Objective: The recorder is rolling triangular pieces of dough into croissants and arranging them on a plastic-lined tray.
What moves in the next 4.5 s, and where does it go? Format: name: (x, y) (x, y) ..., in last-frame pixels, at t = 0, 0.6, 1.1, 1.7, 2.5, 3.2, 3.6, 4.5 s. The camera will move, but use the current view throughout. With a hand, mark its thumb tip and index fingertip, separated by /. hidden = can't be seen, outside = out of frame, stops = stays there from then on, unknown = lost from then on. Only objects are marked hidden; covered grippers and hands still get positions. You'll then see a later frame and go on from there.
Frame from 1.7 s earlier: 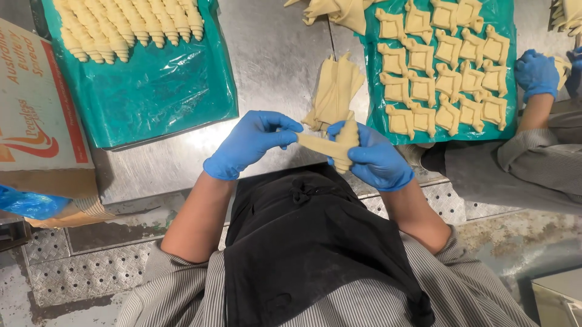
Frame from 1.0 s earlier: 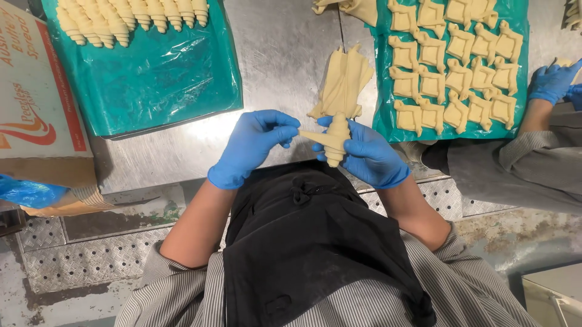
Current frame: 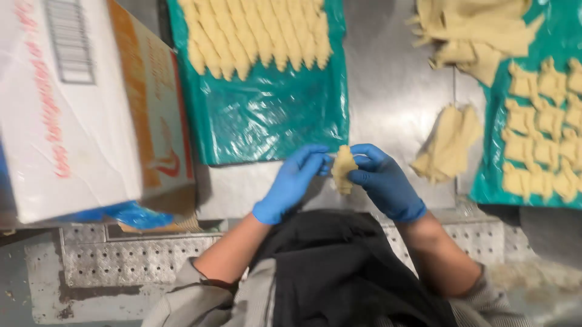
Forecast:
croissant dough piece: (344, 169) (241, 71) hidden hidden hidden hidden hidden hidden
croissant dough piece: hidden hidden hidden (459, 163) (484, 178) (405, 200) (392, 189) (368, 151)
left hand: (324, 162)/(328, 149) (267, 79)/(250, 67) (282, 90)/(254, 62) (368, 155)/(352, 128) (450, 202)/(445, 206) (405, 186)/(417, 197) (343, 184)/(335, 169) (376, 219)/(378, 184)
right hand: (348, 178)/(341, 157) (364, 171)/(367, 158) (418, 193)/(428, 186) (481, 154)/(487, 141) (496, 204)/(503, 198) (426, 166)/(404, 167) (392, 184)/(382, 178) (380, 93)/(379, 93)

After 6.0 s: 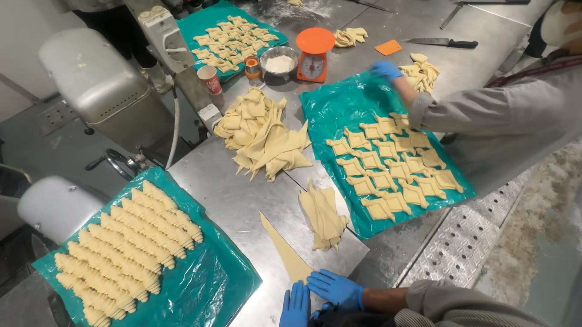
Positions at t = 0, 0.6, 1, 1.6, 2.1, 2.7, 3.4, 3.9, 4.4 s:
croissant dough piece: (289, 257) (288, 253) (282, 241) (301, 282) (313, 269) (300, 270) (288, 278) (259, 294) (200, 325)
left hand: (312, 305)/(304, 283) (297, 289)/(281, 272) (283, 290)/(265, 280) (290, 295)/(291, 294) (293, 284)/(288, 276) (276, 286)/(275, 278) (262, 300)/(263, 288) (233, 315)/(234, 301) outside/(190, 325)
right hand: (320, 305)/(308, 282) (313, 301)/(300, 278) (299, 268)/(288, 262) (307, 269)/(292, 269) (324, 264)/(304, 258) (311, 267)/(290, 260) (295, 279)/(274, 266) (264, 296)/(249, 286) (197, 326)/(194, 318)

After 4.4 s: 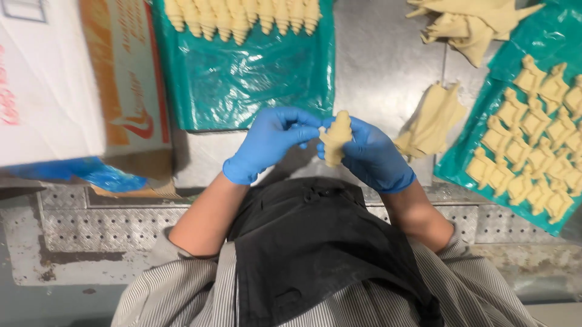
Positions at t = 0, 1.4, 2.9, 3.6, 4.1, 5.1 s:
croissant dough piece: (336, 138) (211, 44) hidden hidden hidden hidden
croissant dough piece: hidden hidden hidden (468, 161) (516, 161) (378, 156)
left hand: (316, 133)/(321, 125) (232, 59)/(203, 42) (410, 152)/(404, 129) (440, 181)/(435, 165) (474, 168)/(485, 172) (368, 179)/(366, 154)
right hand: (346, 142)/(327, 123) (257, 82)/(269, 50) (473, 153)/(479, 146) (472, 184)/(474, 173) (526, 183)/(515, 177) (377, 146)/(368, 138)

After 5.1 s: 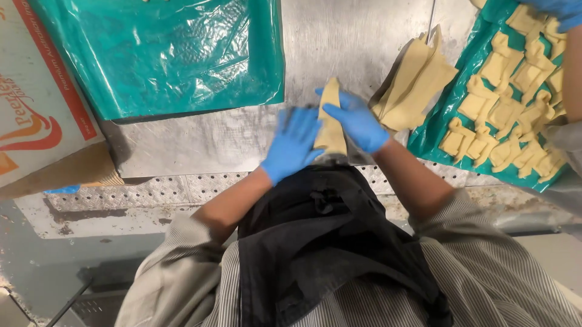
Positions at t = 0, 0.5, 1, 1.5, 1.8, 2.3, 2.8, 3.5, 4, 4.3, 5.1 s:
croissant dough piece: (331, 123) (331, 82) (326, 88) (329, 86) (328, 102) (329, 103) (336, 100) (331, 86) (330, 95) (329, 89) (333, 87)
left hand: (323, 151)/(317, 120) (329, 165)/(343, 138) (333, 165)/(337, 129) (329, 150)/(323, 121) (320, 154)/(320, 141) (324, 152)/(326, 144) (330, 149)/(331, 144) (334, 152)/(332, 127) (323, 157)/(328, 136) (315, 147)/(323, 127) (300, 144)/(289, 123)
right hand: (327, 112)/(318, 99) (331, 20)/(327, 23) outside (335, 150)/(339, 125) (333, 150)/(334, 136) (336, 150)/(335, 140) (339, 151)/(336, 139) (338, 160)/(338, 134) (336, 157)/(336, 132) (335, 150)/(337, 126) (328, 139)/(325, 113)

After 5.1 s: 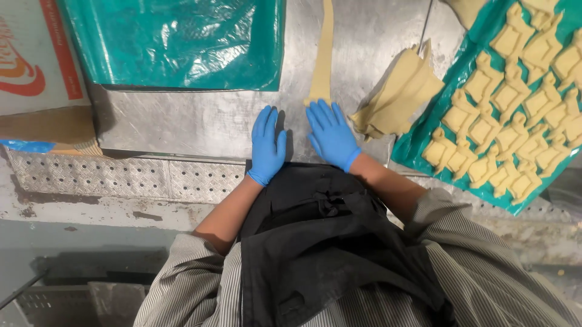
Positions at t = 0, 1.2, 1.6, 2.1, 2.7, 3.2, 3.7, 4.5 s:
croissant dough piece: (320, 82) (343, 151) (351, 155) (360, 159) (366, 167) (370, 164) (374, 161) (285, 97)
left hand: (284, 132)/(275, 110) (307, 146)/(306, 143) (309, 145)/(311, 138) (326, 151)/(329, 141) (334, 154)/(337, 146) (342, 156)/(350, 146) (350, 155)/(356, 146) (268, 95)/(270, 90)
right hand: (311, 133)/(311, 106) (358, 162)/(337, 130) (361, 164)/(343, 128) (367, 168)/(349, 135) (373, 173)/(353, 144) (378, 177)/(361, 141) (390, 170)/(365, 133) (301, 97)/(284, 84)

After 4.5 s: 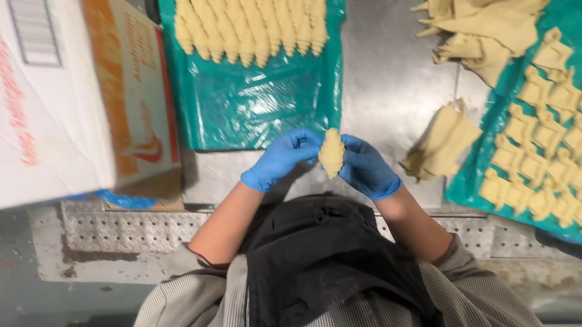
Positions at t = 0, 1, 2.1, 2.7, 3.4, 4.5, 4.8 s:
croissant dough piece: (332, 153) (191, 44) hidden hidden hidden hidden hidden
croissant dough piece: hidden hidden (417, 140) (442, 175) (410, 181) (416, 142) (379, 143)
left hand: (318, 150)/(319, 147) (231, 57)/(201, 34) (319, 105)/(300, 83) (418, 195)/(419, 167) (400, 186)/(404, 178) (346, 138)/(341, 125) (374, 156)/(371, 127)
right hand: (346, 153)/(331, 142) (261, 69)/(280, 45) (438, 116)/(446, 121) (453, 187)/(457, 187) (461, 157)/(462, 155) (419, 137)/(416, 118) (393, 112)/(390, 100)

